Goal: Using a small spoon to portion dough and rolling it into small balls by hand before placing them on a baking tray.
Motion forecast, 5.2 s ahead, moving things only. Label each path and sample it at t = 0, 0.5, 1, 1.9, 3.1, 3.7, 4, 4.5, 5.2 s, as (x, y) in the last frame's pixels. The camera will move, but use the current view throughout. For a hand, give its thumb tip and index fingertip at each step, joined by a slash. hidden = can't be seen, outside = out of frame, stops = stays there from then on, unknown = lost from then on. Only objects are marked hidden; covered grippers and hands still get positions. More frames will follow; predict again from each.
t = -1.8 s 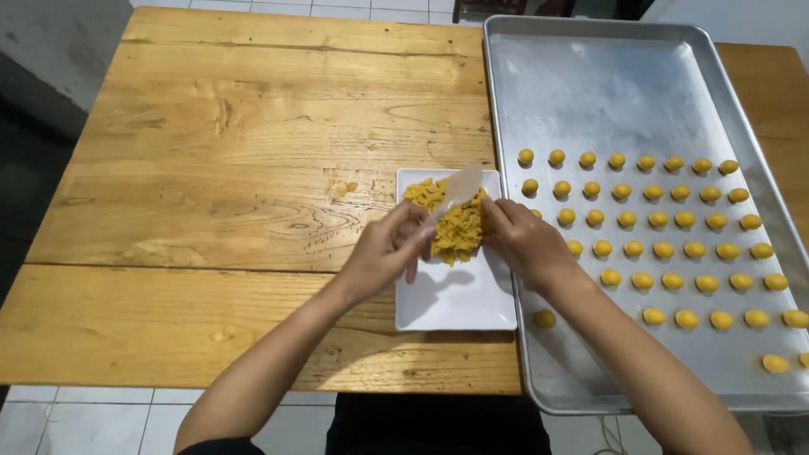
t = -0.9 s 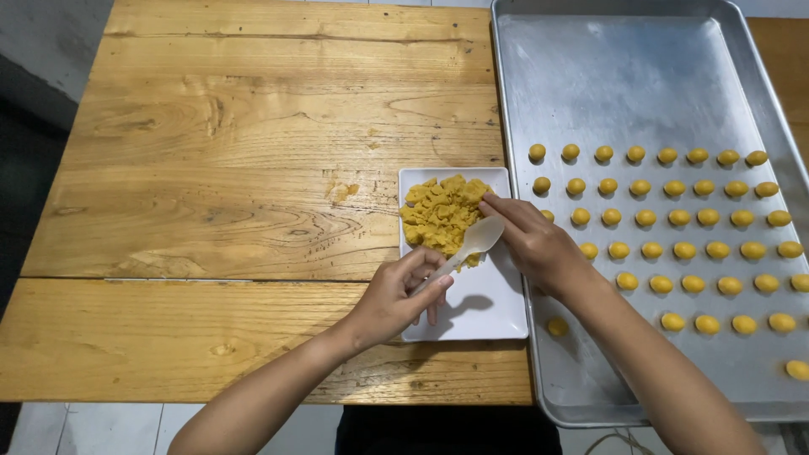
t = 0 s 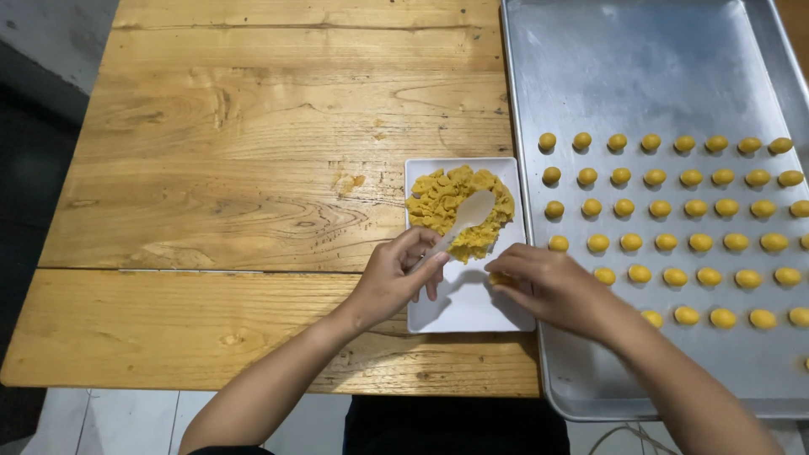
translucent plastic spoon: (450, 234) (452, 234) (441, 227) (447, 233) (442, 231) (449, 235) (453, 237) (463, 263) (471, 278)
small yellow dough portion: (502, 278) (488, 288) (488, 290) (490, 292) (488, 293) (487, 295) (491, 279) (498, 247) (505, 261)
left hand: (441, 259)/(445, 251) (443, 259)/(448, 251) (434, 251)/(439, 243) (438, 259)/(445, 249) (435, 255)/(441, 245) (439, 258)/(445, 248) (444, 257)/(454, 237) (458, 279)/(467, 261) (462, 295)/(474, 274)
right hand: (495, 290)/(485, 273) (479, 306)/(480, 279) (488, 305)/(475, 298) (500, 243)/(483, 231) (508, 294)/(495, 300) (504, 308)/(480, 298) (496, 299)/(479, 297) (512, 256)/(498, 242) (501, 267)/(487, 253)

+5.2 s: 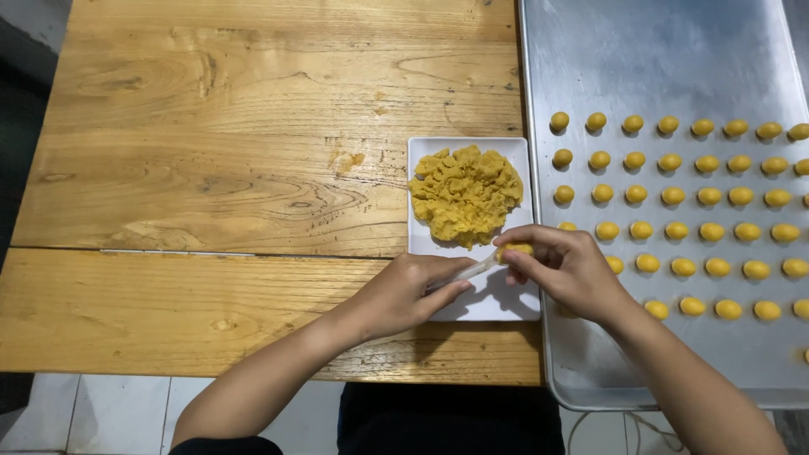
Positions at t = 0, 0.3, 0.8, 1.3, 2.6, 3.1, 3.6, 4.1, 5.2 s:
translucent plastic spoon: (478, 268) (479, 269) (478, 269) (481, 271) (475, 262) (481, 263) (479, 258) (484, 303) hidden
small yellow dough portion: (516, 252) (518, 253) (519, 253) (519, 254) (515, 239) (513, 239) (536, 220) (532, 237) hidden
left hand: (468, 286)/(480, 264) (471, 289)/(483, 266) (470, 285)/(480, 263) (473, 290)/(481, 267) (462, 280)/(478, 254) (476, 285)/(484, 257) (465, 282)/(470, 260) (471, 267)/(470, 199) (445, 193)/(486, 167)
right hand: (508, 257)/(494, 241) (507, 262)/(496, 248) (502, 263)/(489, 246) (509, 257)/(491, 253) (515, 243)/(494, 222) (501, 249)/(518, 217) (526, 235)/(526, 213) (526, 244)/(524, 227) (397, 339)/(374, 269)

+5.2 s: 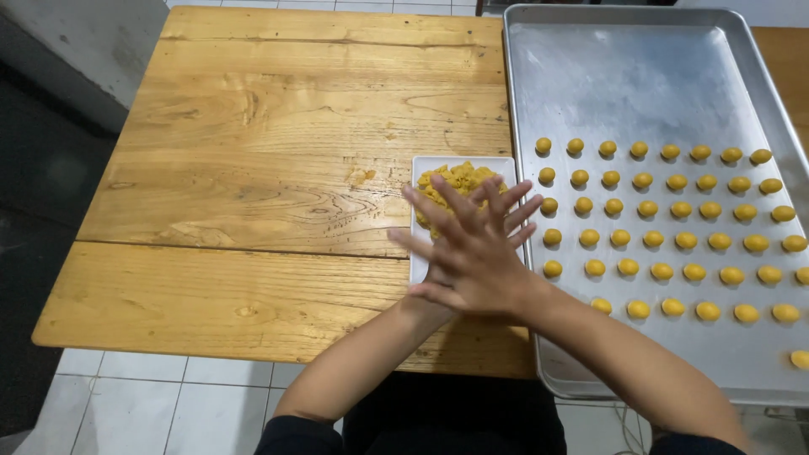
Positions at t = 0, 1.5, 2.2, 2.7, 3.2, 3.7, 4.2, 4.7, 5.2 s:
left hand: (442, 187)/(477, 170) (421, 198)/(459, 161) (459, 199)/(515, 189) (444, 175)/(493, 155) (473, 201)/(519, 188) (459, 191)/(511, 171) (452, 194)/(508, 178) (456, 191)/(502, 185) (450, 189)/(509, 177)
right hand: (399, 296)/(381, 232) (417, 266)/(397, 197) (428, 278)/(398, 211) (429, 266)/(407, 199) (411, 299)/(383, 226) (402, 317)/(366, 247) (406, 284)/(370, 218) (413, 273)/(385, 200) (478, 254)/(459, 236)

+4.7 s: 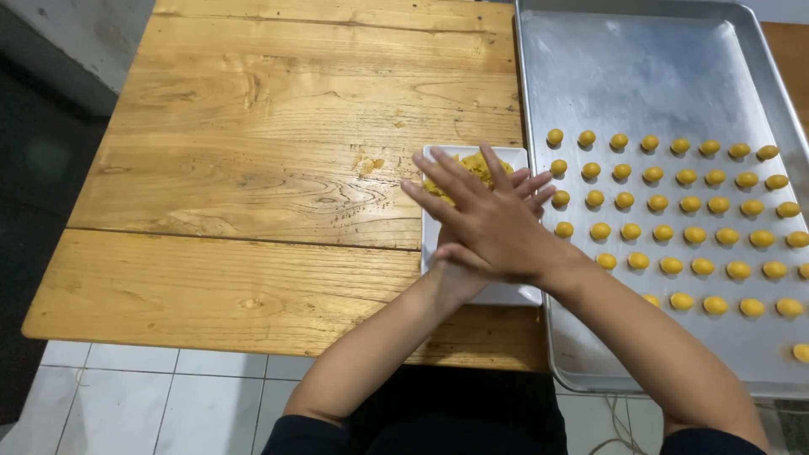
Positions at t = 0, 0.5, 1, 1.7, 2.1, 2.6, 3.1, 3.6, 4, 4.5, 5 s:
left hand: (466, 181)/(513, 175) (463, 178)/(524, 167) (461, 178)/(524, 172) (419, 195)/(483, 142) (443, 179)/(505, 164) (464, 171)/(535, 180) (494, 185)/(540, 195) (490, 192)/(511, 182) (451, 172)/(505, 156) (468, 203)/(507, 175) (432, 214)/(461, 168)
right hand: (427, 265)/(397, 189) (493, 246)/(475, 227) (499, 245)/(488, 238) (486, 251)/(485, 240) (475, 256)/(465, 232) (489, 257)/(485, 217) (516, 230)/(498, 225) (450, 285)/(447, 207) (395, 285)/(363, 217) (431, 247)/(401, 191) (433, 278)/(404, 210)

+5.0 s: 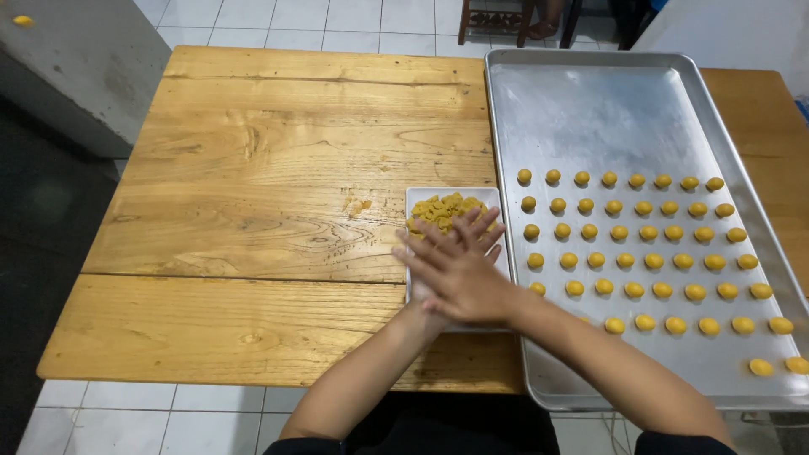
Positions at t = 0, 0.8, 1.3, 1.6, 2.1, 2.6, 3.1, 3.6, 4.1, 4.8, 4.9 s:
small yellow dough portion: hidden hidden hidden hidden hidden (461, 274) (514, 271) (513, 276) (510, 279) (734, 312) (789, 328)
left hand: (416, 253)/(442, 211) (427, 226)/(468, 207) (461, 241)/(511, 239) (444, 225)/(493, 219) (454, 237)/(494, 230) (451, 227)/(494, 224) (509, 261)/(526, 253) (510, 265)/(524, 253) (508, 271)/(522, 254) (563, 339)/(578, 298) (590, 368)/(606, 326)
right hand: (416, 314)/(389, 254) (410, 333)/(385, 266) (406, 325)/(380, 264) (405, 334)/(378, 266) (416, 302)/(398, 231) (458, 294)/(455, 266) (503, 277)/(508, 254) (506, 283)/(518, 254) (501, 283)/(514, 259) (721, 322)/(740, 304) (781, 335)/(785, 316)

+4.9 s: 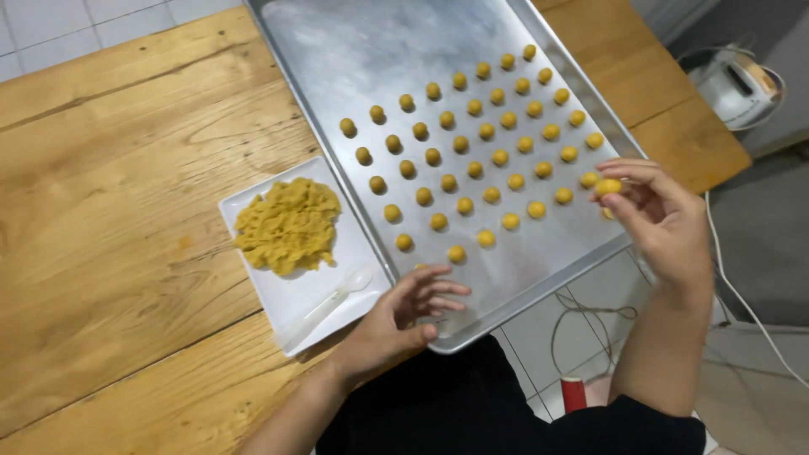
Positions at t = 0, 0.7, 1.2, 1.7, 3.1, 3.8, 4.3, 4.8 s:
translucent plastic spoon: (327, 306) (327, 306) (325, 303) (231, 244) (266, 257) stops
small yellow dough portion: (608, 188) (588, 226) (580, 228) stops
small yellow dough portion: hidden hidden hidden hidden (337, 268) hidden hidden (323, 276)
left hand: (442, 332)/(454, 269) (494, 316)/(506, 290) (329, 309)/(310, 301) (247, 265)/(243, 258) (278, 277)/(277, 268) stops
right hand: (604, 197)/(602, 178) (589, 233)/(584, 220) (503, 262)/(489, 233) (336, 269)/(315, 247) (340, 277)/(330, 268) (334, 263)/(320, 263) (330, 271)/(318, 273) (332, 294)/(312, 276)

